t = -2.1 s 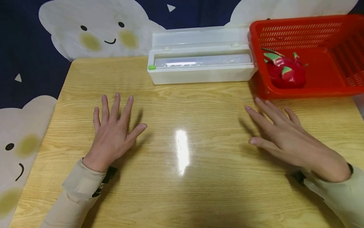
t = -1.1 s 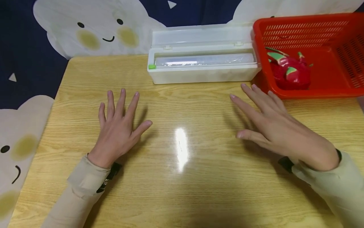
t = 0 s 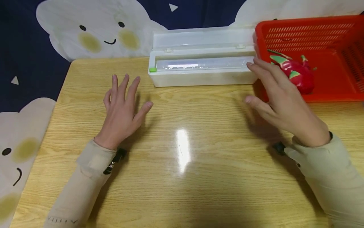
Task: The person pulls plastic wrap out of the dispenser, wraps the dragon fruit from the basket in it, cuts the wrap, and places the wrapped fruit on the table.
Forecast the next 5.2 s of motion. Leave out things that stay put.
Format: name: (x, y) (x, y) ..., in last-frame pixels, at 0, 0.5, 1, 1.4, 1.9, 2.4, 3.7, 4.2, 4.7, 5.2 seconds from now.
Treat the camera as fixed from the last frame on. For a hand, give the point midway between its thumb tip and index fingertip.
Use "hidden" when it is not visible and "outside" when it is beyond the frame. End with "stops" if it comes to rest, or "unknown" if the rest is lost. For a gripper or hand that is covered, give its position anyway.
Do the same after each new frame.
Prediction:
left hand: (146, 91) (151, 80) (158, 73) (159, 68) (168, 63) (179, 62) (183, 73) stops
right hand: (248, 83) (246, 73) (242, 68) (237, 65) (236, 57) (232, 59) (232, 69) (236, 65) stops

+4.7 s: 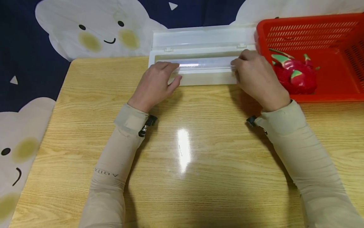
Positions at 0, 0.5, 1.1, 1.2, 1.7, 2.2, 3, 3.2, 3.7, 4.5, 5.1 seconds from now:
left hand: (181, 71) (181, 72) (181, 72) (181, 72) (181, 72) (181, 72) (178, 72) (178, 72) (176, 70) stops

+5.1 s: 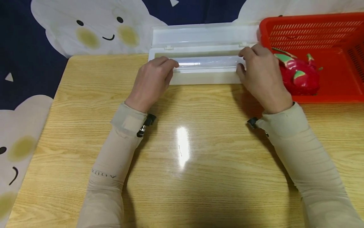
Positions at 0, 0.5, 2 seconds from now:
right hand: (240, 59) (239, 61) (251, 54)

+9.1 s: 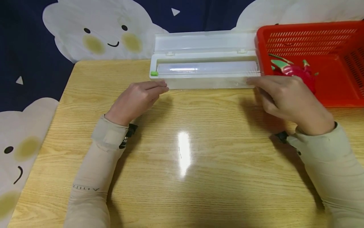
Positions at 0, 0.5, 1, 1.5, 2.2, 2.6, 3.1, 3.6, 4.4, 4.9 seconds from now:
clear plastic wrap: (208, 76) (207, 78) (208, 78) (207, 80) (207, 81) (206, 83) (206, 84) (206, 85) stops
left hand: (166, 92) (166, 94) (165, 95) (164, 99) (163, 100) (163, 101) (163, 101) (163, 103) (164, 105) (164, 107)
right hand: (256, 86) (255, 92) (256, 92) (254, 100) (254, 101) (253, 102) (252, 104) (251, 106) (252, 107) (251, 110)

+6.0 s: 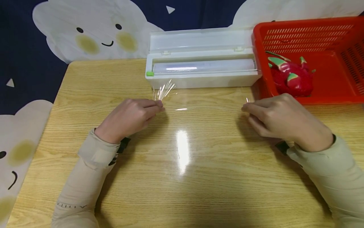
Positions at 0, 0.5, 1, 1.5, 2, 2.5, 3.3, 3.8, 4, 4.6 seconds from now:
clear plastic wrap: (204, 89) (203, 91) (203, 92) (203, 93) (203, 93) (203, 94) (203, 97) stops
left hand: (162, 111) (163, 113) (161, 114) (161, 117) (160, 118) (160, 120) (158, 125) (159, 127) (160, 128) (161, 131)
right hand: (247, 113) (247, 116) (247, 119) (246, 122) (246, 124) (247, 127) (248, 130) (249, 131) (248, 131) (249, 134)

